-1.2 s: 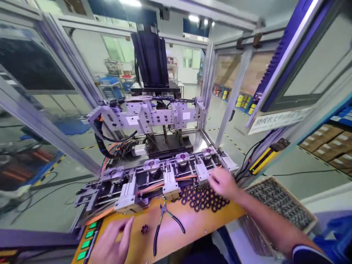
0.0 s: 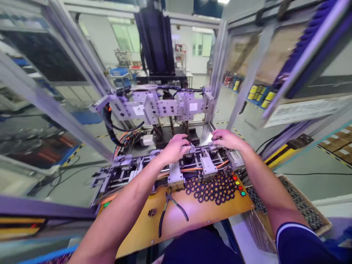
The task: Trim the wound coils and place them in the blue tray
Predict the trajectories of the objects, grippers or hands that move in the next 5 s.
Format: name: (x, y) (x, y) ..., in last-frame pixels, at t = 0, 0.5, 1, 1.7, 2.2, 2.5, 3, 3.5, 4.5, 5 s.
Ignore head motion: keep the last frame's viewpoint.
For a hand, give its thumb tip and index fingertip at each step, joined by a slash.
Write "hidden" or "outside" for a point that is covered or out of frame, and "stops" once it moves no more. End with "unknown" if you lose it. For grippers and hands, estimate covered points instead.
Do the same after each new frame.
copper-wound coil: (159, 187) outside outside outside outside outside outside outside (131, 237) (138, 225)
copper-wound coil: (215, 139) (183, 180) (148, 223) stops
left hand: (188, 149)/(187, 149) outside outside outside outside outside outside outside (133, 241)/(125, 233) (140, 239)/(132, 226)
right hand: (212, 143)/(212, 144) (145, 236)/(147, 237) (156, 234)/(152, 236) outside/(137, 250) outside outside outside outside (185, 216)/(187, 220) (190, 212)/(188, 212)

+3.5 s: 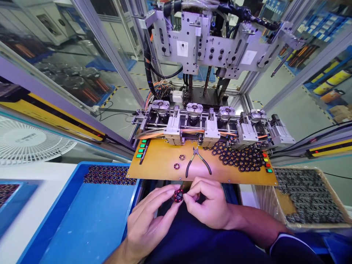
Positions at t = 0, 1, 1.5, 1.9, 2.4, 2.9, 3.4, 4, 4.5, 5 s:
copper-wound coil: (178, 196) (166, 169) (169, 163) stops
black unwound stator core: hidden hidden (222, 166) (189, 177) (178, 167) (157, 96) (159, 101) stops
left hand: (175, 203)/(174, 192) (170, 172)/(163, 164) (175, 172)/(169, 161) (188, 183)/(189, 171) (176, 173)/(174, 162) (181, 164)/(181, 154) (176, 163)/(176, 156) (177, 162)/(176, 155) (175, 167)/(170, 154) (183, 165)/(182, 156)
right hand: (187, 193)/(191, 204) (215, 168)/(215, 172) (221, 167)/(218, 167) (192, 183)/(189, 180) (179, 165)/(175, 166) (158, 100)/(157, 103) (159, 102)/(160, 104) (165, 106)/(161, 109) (205, 168)/(200, 165) (221, 159)/(217, 162)

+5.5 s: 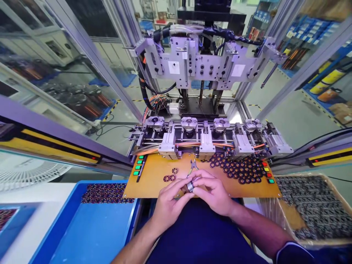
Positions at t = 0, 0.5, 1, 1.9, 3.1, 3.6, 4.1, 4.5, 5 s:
black unwound stator core: (190, 187) (188, 117) (189, 121) stops
black unwound stator core: hidden hidden hidden (229, 169) (199, 178) (223, 121) stops
left hand: (193, 194)/(194, 181) (166, 178)/(160, 170) (168, 177)/(162, 170) (164, 183)/(162, 177) (196, 187)/(196, 176) (162, 175)/(154, 168) (163, 175)/(155, 169) (163, 174)/(156, 169) (165, 184)/(161, 177)
right hand: (193, 191)/(189, 192) (189, 120)/(187, 122) (190, 121)/(189, 124) (229, 171)/(227, 170) (204, 178)/(201, 179) (224, 121)/(221, 123) (223, 122)/(221, 124) (228, 126)/(219, 125) (241, 179)/(240, 177)

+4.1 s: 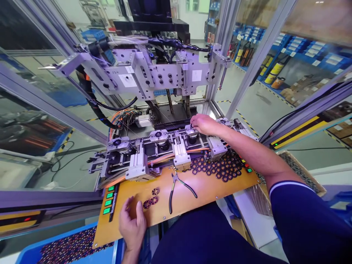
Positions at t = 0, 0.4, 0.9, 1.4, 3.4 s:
black unwound stator core: hidden hidden (224, 177) (207, 197) (225, 122)
left hand: (139, 202)/(129, 197) (140, 202)/(130, 197) (141, 215)/(136, 207) (204, 205)/(207, 195) unknown
right hand: (193, 127)/(192, 129) (199, 129)/(191, 130) (222, 178)/(221, 177) (211, 201)/(206, 200) (235, 133)/(230, 128)

